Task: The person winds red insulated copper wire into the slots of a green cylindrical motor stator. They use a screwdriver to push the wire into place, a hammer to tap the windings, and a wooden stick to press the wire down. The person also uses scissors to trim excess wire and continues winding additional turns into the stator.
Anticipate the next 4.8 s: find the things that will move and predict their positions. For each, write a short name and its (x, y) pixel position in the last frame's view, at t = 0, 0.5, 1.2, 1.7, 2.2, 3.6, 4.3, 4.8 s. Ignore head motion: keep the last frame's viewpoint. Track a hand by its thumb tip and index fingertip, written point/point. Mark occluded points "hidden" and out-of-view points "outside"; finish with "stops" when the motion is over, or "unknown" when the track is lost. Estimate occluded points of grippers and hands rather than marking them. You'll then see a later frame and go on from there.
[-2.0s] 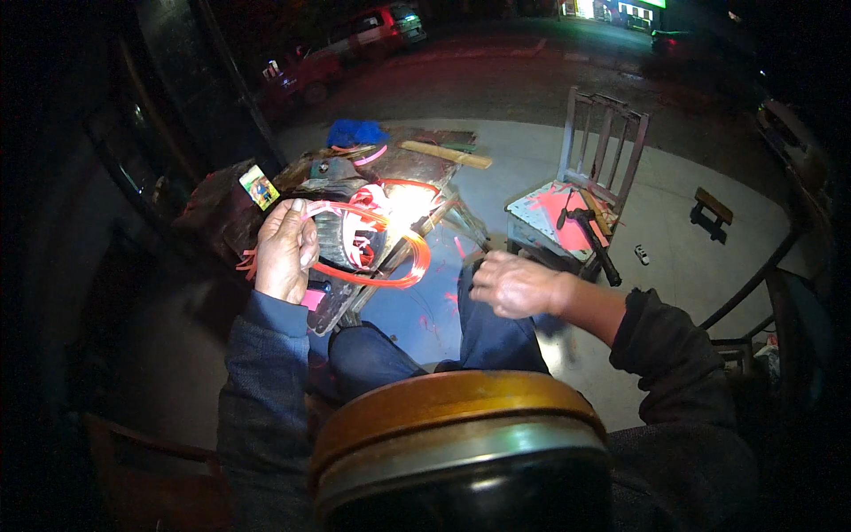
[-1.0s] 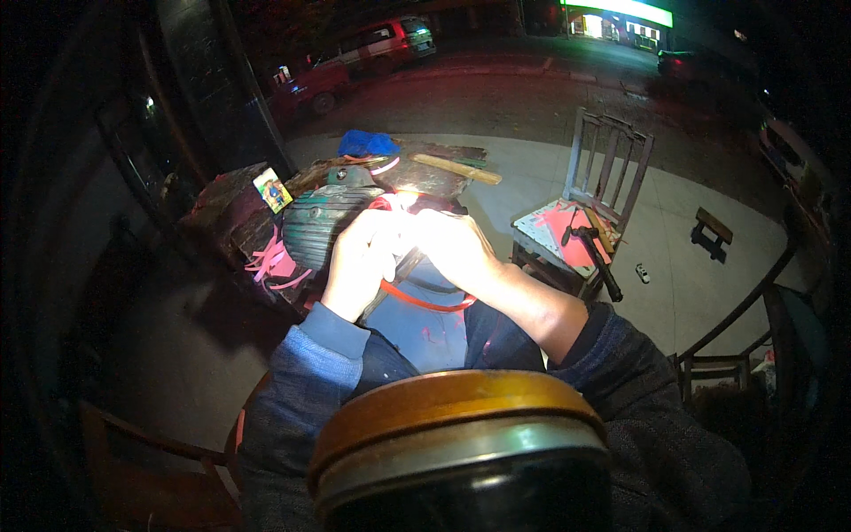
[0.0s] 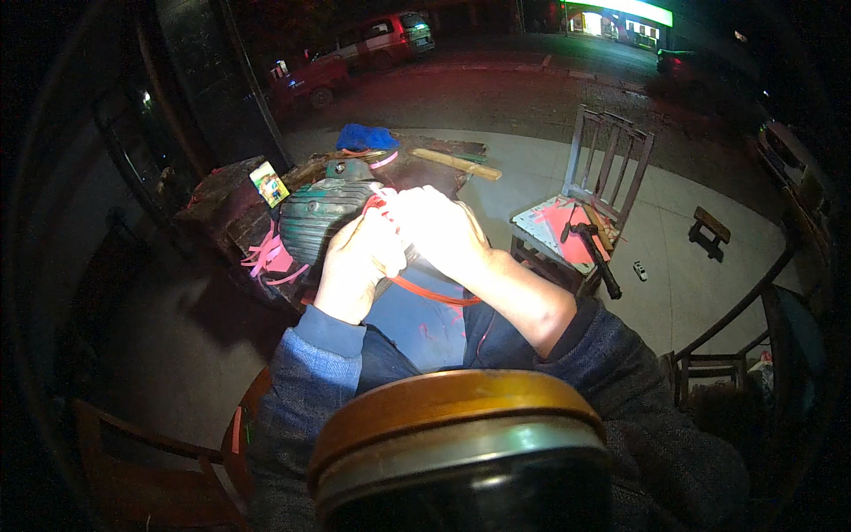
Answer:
red copper wire coil: (420, 258) (416, 256) (414, 246) (410, 256) (420, 246) (390, 255) (401, 265) (386, 258)
left hand: (372, 210)/(391, 223) (358, 206)/(374, 216) (355, 208)/(367, 207) (355, 223)/(366, 210) (355, 218)/(373, 201) (327, 236)/(334, 215) (339, 236)/(360, 218) (328, 225)/(349, 215)
right hand: (406, 222)/(397, 204) (419, 227)/(414, 213) (404, 284)/(409, 268) (416, 299)/(428, 291) (383, 283)/(393, 275) (421, 303)/(422, 294) (410, 294)/(401, 238) (400, 299)/(394, 220)

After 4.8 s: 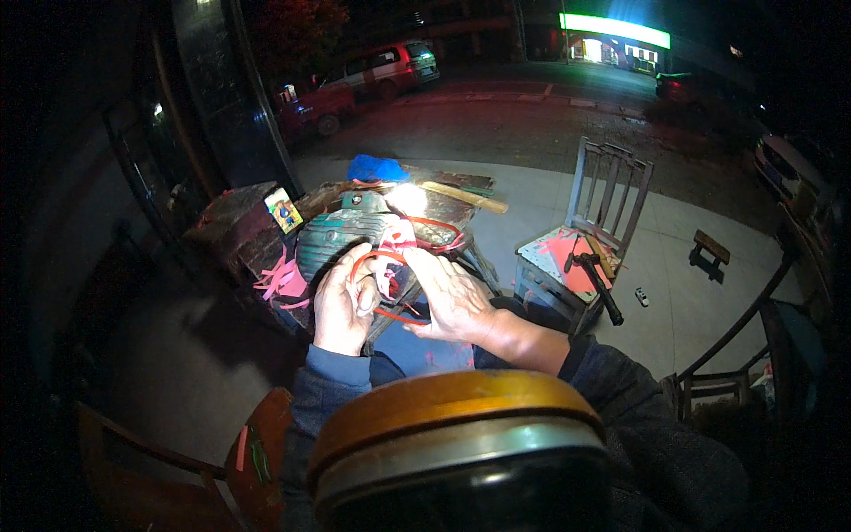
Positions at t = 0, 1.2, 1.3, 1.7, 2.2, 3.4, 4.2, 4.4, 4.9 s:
red copper wire coil: (402, 287) (420, 309) (420, 311) (426, 312) (425, 307) (416, 259) (418, 278) (409, 271) (418, 270)
left hand: (348, 254)/(367, 245) (362, 269)/(381, 260) (357, 269)/(376, 257) (370, 275)/(381, 256) (378, 269)/(384, 252) (386, 239)/(394, 248) (365, 264)/(373, 285) (353, 259)/(365, 280) (398, 280)/(408, 294)
right hand: (414, 326)/(410, 252) (399, 279)/(391, 271) (399, 278)/(390, 271) (390, 285)/(382, 282) (393, 274)/(389, 264) (406, 238)/(403, 216) (457, 298)/(457, 284) (446, 293)/(446, 272) (431, 279)/(429, 270)

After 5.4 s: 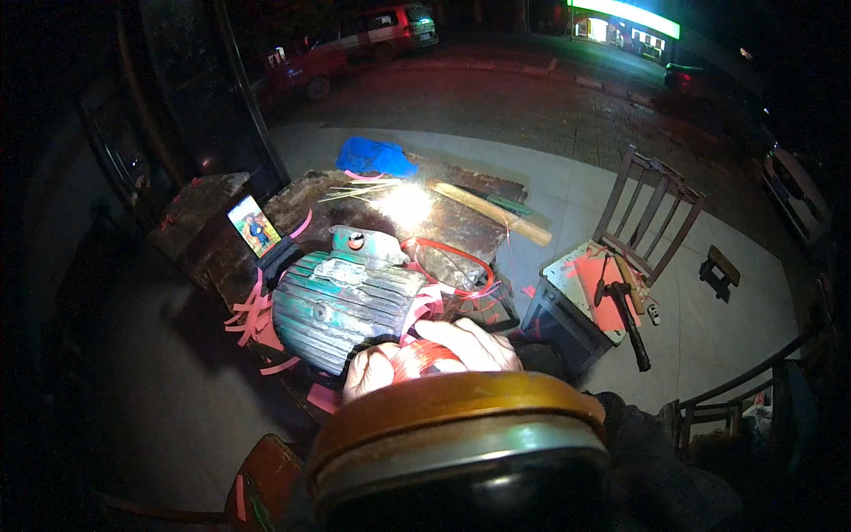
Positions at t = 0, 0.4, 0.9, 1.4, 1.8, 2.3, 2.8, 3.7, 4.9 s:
left hand: (363, 348)/(394, 403) (391, 350)/(422, 373) (352, 353)/(385, 360) (409, 372)/(429, 387) (387, 379)/(413, 397) (406, 389)/(426, 407) (387, 392)/(403, 409) (407, 370)/(414, 357) (381, 360)/(419, 365)
right hand: (437, 368)/(433, 349) (434, 360)/(424, 332) (495, 354)/(494, 329) (438, 378)/(422, 354) (471, 375)/(460, 345) (453, 387)/(440, 361) (465, 407)/(451, 382) (442, 372)/(442, 368) (443, 368)/(443, 361)

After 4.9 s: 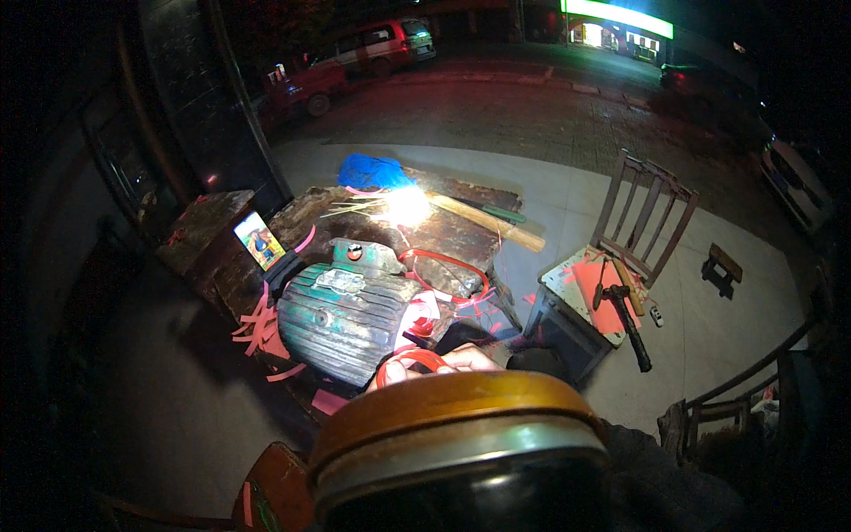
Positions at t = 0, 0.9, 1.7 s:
red copper wire coil: (415, 364) (426, 381) (435, 397)
left hand: (379, 363)/(417, 368) (404, 376)/(412, 387) (412, 369)/(423, 374)
right hand: (439, 371)/(440, 365) (470, 378)/(450, 365) (461, 413)/(441, 369)

